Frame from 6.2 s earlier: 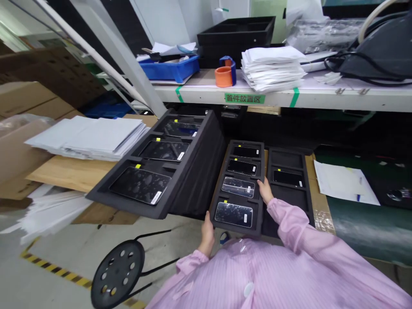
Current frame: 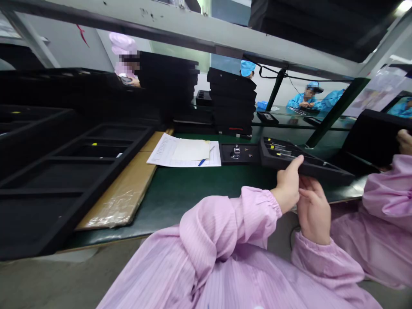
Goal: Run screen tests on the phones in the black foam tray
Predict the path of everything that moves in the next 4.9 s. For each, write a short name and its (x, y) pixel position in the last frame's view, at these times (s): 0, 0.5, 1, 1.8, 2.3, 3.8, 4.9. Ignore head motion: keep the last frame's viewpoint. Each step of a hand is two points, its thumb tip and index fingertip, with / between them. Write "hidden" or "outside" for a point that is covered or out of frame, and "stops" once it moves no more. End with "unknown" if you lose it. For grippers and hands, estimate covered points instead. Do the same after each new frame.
black foam tray: (303, 160) (253, 200) (225, 196) (220, 191) stops
smartphone with yellow tab: hidden (217, 201) (167, 197) (169, 188) stops
smartphone with yellow tab: hidden (257, 183) (212, 192) (206, 190) stops
smartphone with yellow tab: hidden (285, 179) (243, 188) (235, 185) stops
smartphone with yellow tab: hidden (303, 176) (269, 185) (256, 179) stops
left hand: (302, 157)/(300, 164) (179, 190)/(193, 184) (148, 191)/(148, 183) (155, 204)/(160, 191) (156, 206)/(166, 197) (207, 183)/(214, 178) (166, 175)/(171, 170)
right hand: (299, 189)/(306, 178) (344, 191)/(315, 178) (301, 204)/(294, 202) (265, 195)/(262, 185) (248, 199)/(247, 191) (276, 173)/(270, 166) (264, 177)/(258, 169)

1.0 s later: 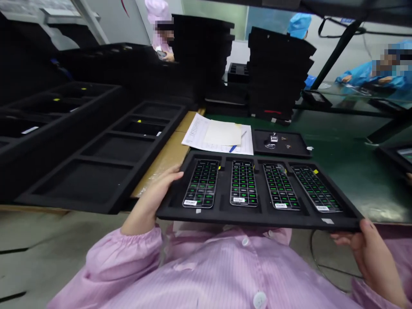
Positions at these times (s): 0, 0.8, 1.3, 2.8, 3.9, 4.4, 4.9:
black foam tray: (259, 191) (253, 184) stops
smartphone with yellow tab: (202, 183) (203, 174) stops
smartphone with yellow tab: (281, 185) (270, 181) stops
smartphone with yellow tab: (316, 189) (299, 178) stops
left hand: (184, 174)/(184, 165) (191, 187)/(195, 174) (191, 189)/(199, 181) (240, 174)/(246, 167) (201, 160)/(204, 154) (199, 165)/(202, 159) (195, 180)/(204, 174)
right hand: (358, 221)/(342, 213) (309, 201)/(306, 186) (285, 200)/(284, 189) (327, 175)/(319, 164) (307, 176)/(299, 166) (316, 199)/(308, 193) (300, 180)/(290, 171)

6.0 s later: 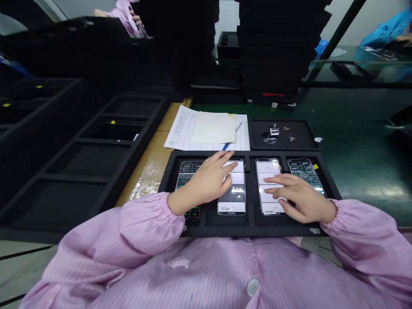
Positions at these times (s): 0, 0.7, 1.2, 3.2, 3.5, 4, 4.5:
smartphone with yellow tab: (187, 185) (187, 185) (187, 185) (187, 185) (187, 185) (187, 185) (191, 194)
small metal USB plug: (292, 139) (292, 139) (292, 139) (292, 139) (292, 139) (285, 168) (272, 215)
left hand: (228, 175)/(237, 166) (236, 188)/(240, 181) (239, 186)/(243, 154) (162, 210)/(169, 189) (182, 189)/(170, 169) (183, 188)/(169, 164) (192, 188)/(169, 166)
right hand: (281, 200)/(272, 199) (302, 183)/(294, 188) (317, 166)/(303, 168) (333, 187)/(324, 176) (299, 138)/(298, 140) unknown

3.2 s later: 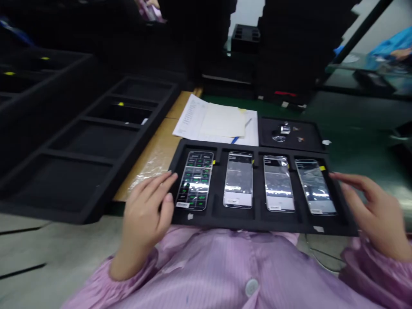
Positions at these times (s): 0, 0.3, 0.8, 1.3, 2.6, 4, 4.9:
smartphone with yellow tab: (196, 180) (196, 180) (196, 180) (201, 182) (219, 169) (202, 183) (202, 183)
smartphone with yellow tab: (239, 179) (239, 179) (239, 179) (239, 179) hidden hidden (245, 164)
small metal USB plug: (301, 139) (301, 139) (294, 165) (281, 211) (247, 210) (298, 218) (266, 211)
left hand: (171, 195)/(179, 176) (191, 177)/(179, 156) (193, 176)/(178, 151) (201, 177)/(179, 153) (219, 173)/(211, 156) unknown
right hand: (342, 189)/(333, 178) (308, 139)/(307, 141) unknown

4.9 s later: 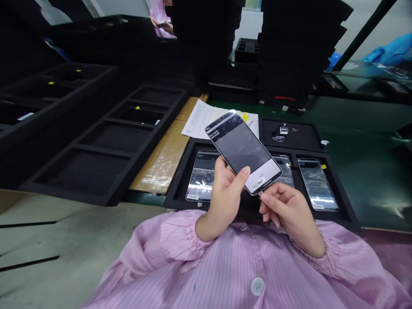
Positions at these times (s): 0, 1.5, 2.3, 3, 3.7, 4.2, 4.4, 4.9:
smartphone with yellow tab: (243, 153) (243, 170) stops
smartphone with yellow tab: (284, 172) (288, 176) (279, 144) (284, 175) (283, 171) stops
smartphone with yellow tab: (317, 184) (317, 184) (317, 184) (317, 184) (323, 176) (319, 173) (317, 171) (321, 149)
small metal USB plug: (261, 194) (312, 171) (291, 185) (304, 130) hidden hidden hidden hidden
small metal USB plug: (295, 130) (295, 130) (295, 130) (295, 130) (295, 130) (299, 128) (330, 123) (341, 186)
left hand: (252, 166)/(239, 155) (290, 183)/(290, 174) (282, 157)/(267, 144) (283, 181)/(284, 169) (337, 189)/(313, 165) unknown
right hand: (259, 194)/(264, 203) (318, 175)/(313, 163) (294, 186)/(296, 196) (305, 132)/(301, 139) (311, 127)/(311, 128) (291, 125)/(294, 126) (322, 125)/(325, 124) (339, 191)/(337, 201)

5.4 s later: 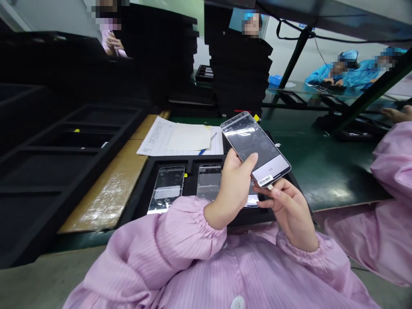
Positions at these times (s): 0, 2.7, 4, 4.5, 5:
smartphone with yellow tab: (256, 149) (271, 185) stops
left hand: (258, 154)/(253, 148) (152, 194)/(160, 173) (134, 192)/(144, 180) (133, 191)/(141, 184) unknown
right hand: (271, 189)/(274, 196) (269, 182)/(277, 167) (288, 182)/(279, 187) stops

